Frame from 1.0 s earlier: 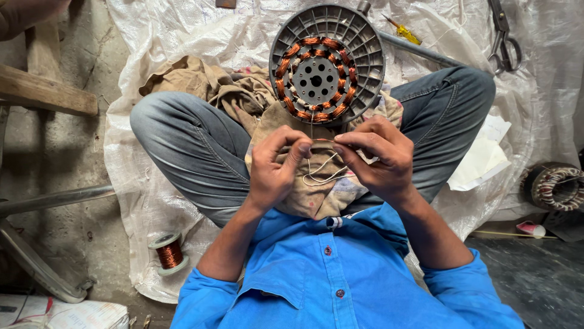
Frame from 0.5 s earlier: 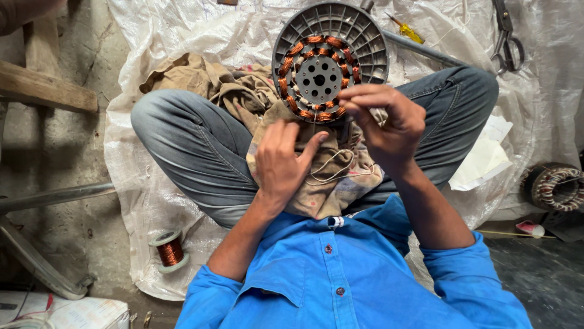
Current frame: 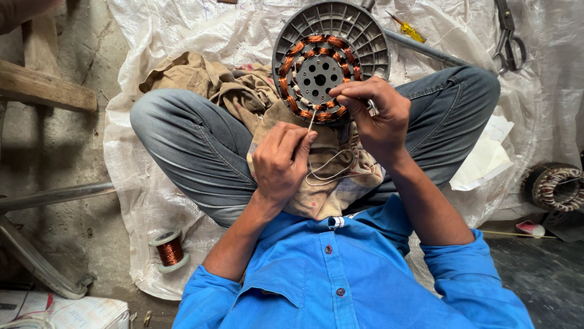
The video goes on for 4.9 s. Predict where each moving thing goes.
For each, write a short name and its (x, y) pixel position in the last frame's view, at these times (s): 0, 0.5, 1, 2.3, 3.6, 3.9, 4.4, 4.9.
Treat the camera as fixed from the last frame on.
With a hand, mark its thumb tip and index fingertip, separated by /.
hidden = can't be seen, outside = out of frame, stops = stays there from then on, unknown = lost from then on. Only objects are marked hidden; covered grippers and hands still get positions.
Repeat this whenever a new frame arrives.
white binding string: (325, 164) (322, 163) (323, 165) (389, 120) (416, 119) (430, 118) (378, 130) (404, 112)
left hand: (313, 133)/(306, 134) (295, 115)/(286, 108) (317, 137)/(314, 127) (308, 152)/(317, 143) (314, 121)/(315, 101) (319, 124)/(317, 101) stops
right hand: (339, 97)/(342, 94) (327, 87)/(329, 81) (323, 136)/(327, 117) (555, 70)/(578, 64) (320, 88)/(325, 82) (350, 90)/(363, 74) (395, 136)/(394, 132) (425, 112)/(456, 86)

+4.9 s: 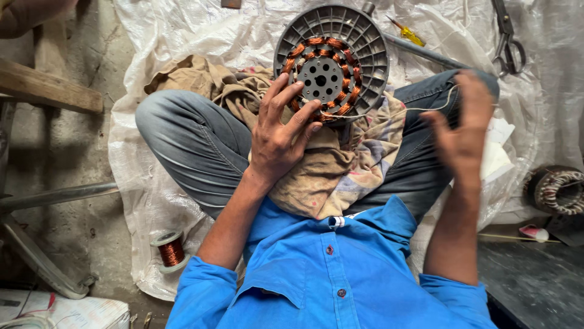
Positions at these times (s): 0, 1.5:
white binding string: (401, 111) (325, 146)
left hand: (319, 123)/(318, 102) (347, 189)/(356, 180)
right hand: (423, 112)/(454, 86) (424, 151)/(419, 144)

